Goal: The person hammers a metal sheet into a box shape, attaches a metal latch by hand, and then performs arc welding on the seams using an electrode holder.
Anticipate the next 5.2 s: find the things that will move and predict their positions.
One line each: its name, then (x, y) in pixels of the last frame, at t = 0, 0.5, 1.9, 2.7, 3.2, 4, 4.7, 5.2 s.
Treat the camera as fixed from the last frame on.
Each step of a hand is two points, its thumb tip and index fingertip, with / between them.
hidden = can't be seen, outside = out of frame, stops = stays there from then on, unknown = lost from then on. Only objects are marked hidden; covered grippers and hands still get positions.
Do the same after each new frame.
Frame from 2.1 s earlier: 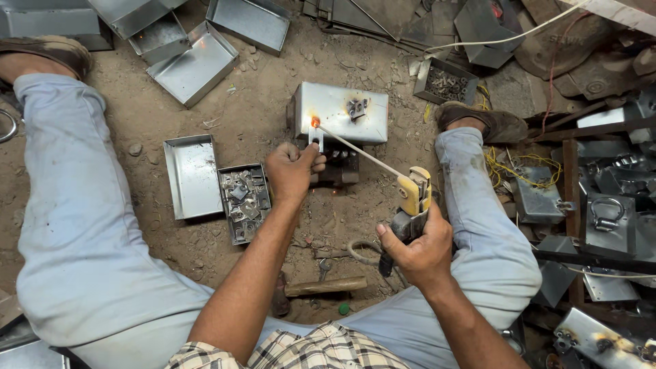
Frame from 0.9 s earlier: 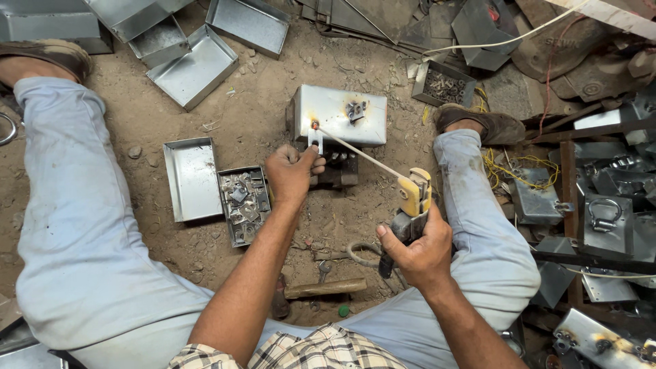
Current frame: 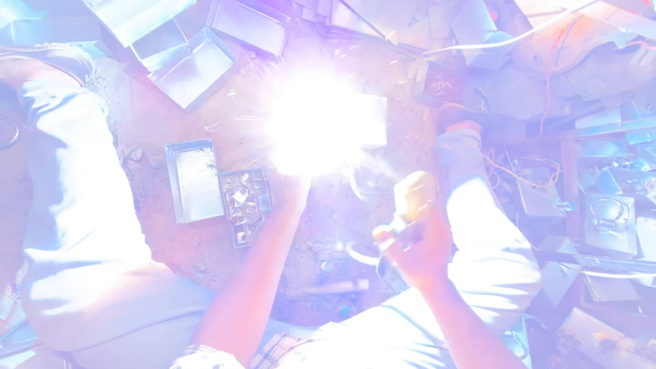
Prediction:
yellow and black electrode holder with rod: (411, 211) (413, 212) (422, 216) (414, 223) (414, 222) (419, 219) (388, 225) (406, 223)
left hand: (309, 149)/(304, 158) (313, 149)/(299, 164) (313, 147)/(298, 162) (399, 268)/(388, 258) (397, 268)/(392, 246) (399, 265)/(390, 256) (374, 268)/(375, 267) (385, 271)/(384, 264)
right hand: (375, 232)/(400, 217) (383, 230)/(405, 200) (389, 229)/(412, 217) (381, 238)/(404, 224) (383, 238)/(399, 225) (385, 234)/(412, 218) (360, 246)/(384, 215) (373, 241)/(398, 216)

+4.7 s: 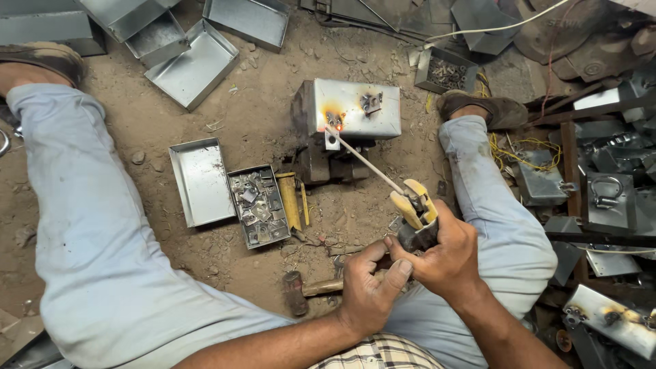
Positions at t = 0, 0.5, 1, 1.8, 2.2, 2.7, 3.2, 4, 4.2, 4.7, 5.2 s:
yellow and black electrode holder with rod: (417, 217) (433, 214) (433, 211) (441, 221) (440, 223) (437, 220) (436, 217) (429, 215) (421, 219) (416, 209) (419, 211)
left hand: (408, 262)/(405, 261) (418, 264)/(414, 257) (420, 259)/(407, 235) (421, 271)/(411, 262) (421, 272)/(411, 265) (420, 270)/(409, 268) (418, 267)/(413, 259) (417, 264)/(413, 259) (409, 261)/(404, 256) (404, 250)/(405, 247) (405, 246)/(407, 248)
right hand: (388, 240)/(412, 207) (400, 234)/(423, 207) (410, 231)/(438, 186) (404, 240)/(429, 221) (403, 241)/(428, 215) (402, 240)/(425, 211) (407, 235)/(436, 193) (399, 235)/(424, 201) (391, 238)/(415, 208) (390, 237)/(410, 204) (388, 237)/(421, 209)

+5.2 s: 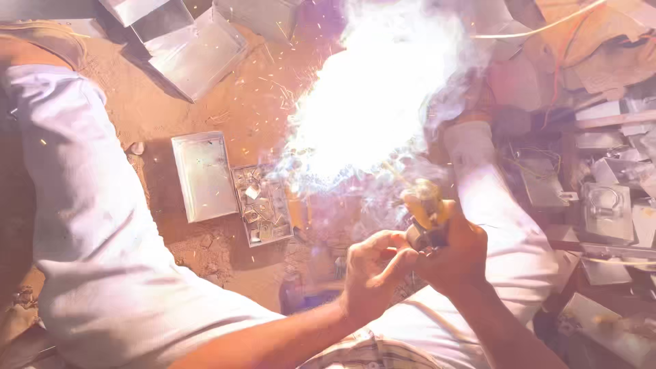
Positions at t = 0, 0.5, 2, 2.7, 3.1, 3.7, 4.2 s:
yellow and black electrode holder with rod: (427, 217) (433, 218) (464, 240) (477, 231) stops
left hand: (414, 252)/(415, 254) (418, 255)/(411, 259) (419, 255)/(415, 245) (244, 195)/(236, 186) (249, 200)/(245, 195) (248, 202)/(245, 196) (263, 159)/(266, 163)
right hand: (394, 242)/(428, 215) (401, 235)/(427, 209) (432, 240)/(454, 223) (450, 230)/(468, 217) stops

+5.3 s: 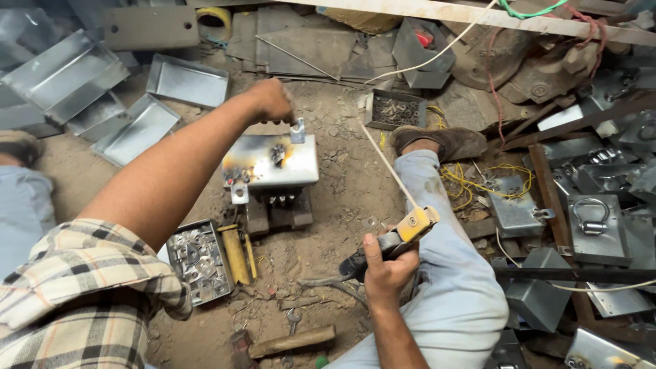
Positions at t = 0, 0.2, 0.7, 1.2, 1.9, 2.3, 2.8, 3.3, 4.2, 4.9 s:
yellow and black electrode holder with rod: (395, 240) (391, 235) (391, 204) (378, 211) (378, 212) (376, 211) (399, 210) (384, 208) (401, 213) (387, 213)
left hand: (293, 120)/(287, 120) (291, 123)/(291, 119) (292, 127)/(288, 116) (292, 124)/(281, 109) (293, 126)/(282, 111) (294, 116)/(290, 108) (290, 121)/(280, 111) (293, 122)/(290, 115) (290, 121)/(294, 118) (297, 125)/(300, 123)
right hand: (368, 237)/(389, 230) (364, 233)/(386, 227) (365, 212)/(388, 199) (351, 221)/(375, 200) (352, 222)/(374, 206) (349, 222)/(370, 208) (366, 216)/(390, 207) (357, 219)/(381, 200) (373, 218)/(394, 210) (358, 222)/(380, 215)

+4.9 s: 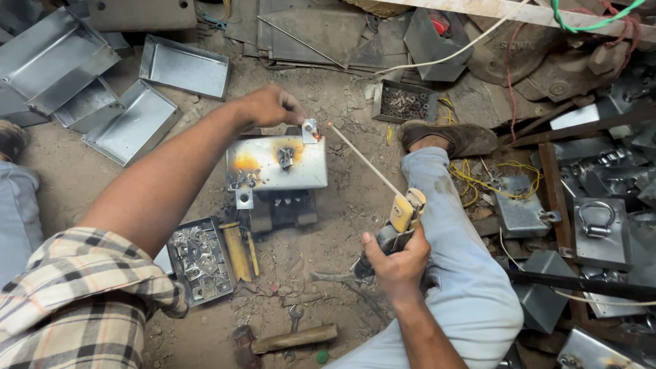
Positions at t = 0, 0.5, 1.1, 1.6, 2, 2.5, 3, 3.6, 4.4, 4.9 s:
yellow and black electrode holder with rod: (399, 227) (376, 223) (373, 237) (371, 236) (366, 236) (368, 236) (376, 240) (395, 234) (413, 233) (401, 235)
small metal tab with hole: (310, 130) (320, 140) stops
left hand: (303, 123)/(307, 120) (353, 316)/(349, 255) (359, 346)/(348, 271) (356, 345)/(348, 275) (357, 346)/(350, 277) (354, 347)/(350, 278) (354, 342)/(351, 277) (353, 352)/(355, 284) stops
right hand: (368, 234)/(391, 227) (351, 239)/(375, 217) (346, 247)/(369, 228) (344, 250)/(368, 233) (343, 250)/(368, 234) (345, 252)/(370, 233) (349, 248)/(376, 233) (363, 243)/(390, 227) (385, 236)/(400, 230) (373, 239)/(394, 234)

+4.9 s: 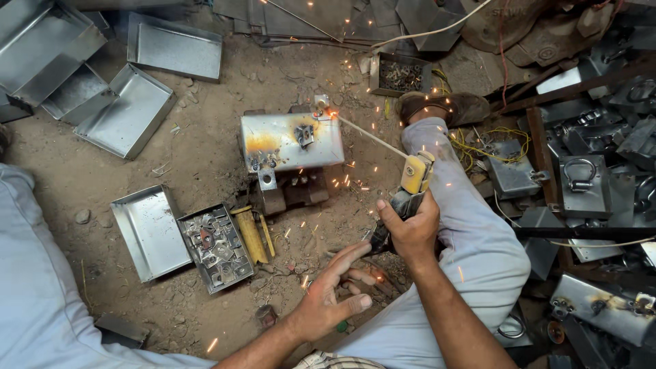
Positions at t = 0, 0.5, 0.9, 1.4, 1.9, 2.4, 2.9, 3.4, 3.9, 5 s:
yellow and black electrode holder with rod: (408, 195) (409, 193) (429, 197) (416, 189) (417, 191) (407, 198) (390, 201) (388, 199) (387, 198) (368, 208)
left hand: (370, 302)/(366, 246) (368, 303)/(370, 246) (371, 298)/(369, 245) (377, 311)/(383, 271) (227, 267)/(215, 242) (225, 250)/(215, 237) stops
right hand: (380, 201)/(400, 195) (382, 203)/(399, 197) (398, 198)/(416, 190) (389, 191)/(404, 187) (392, 191)/(409, 186) (384, 202)/(404, 196) (364, 209)/(383, 198) (361, 206)/(383, 194) (362, 208)/(383, 201) (373, 190)/(368, 192)

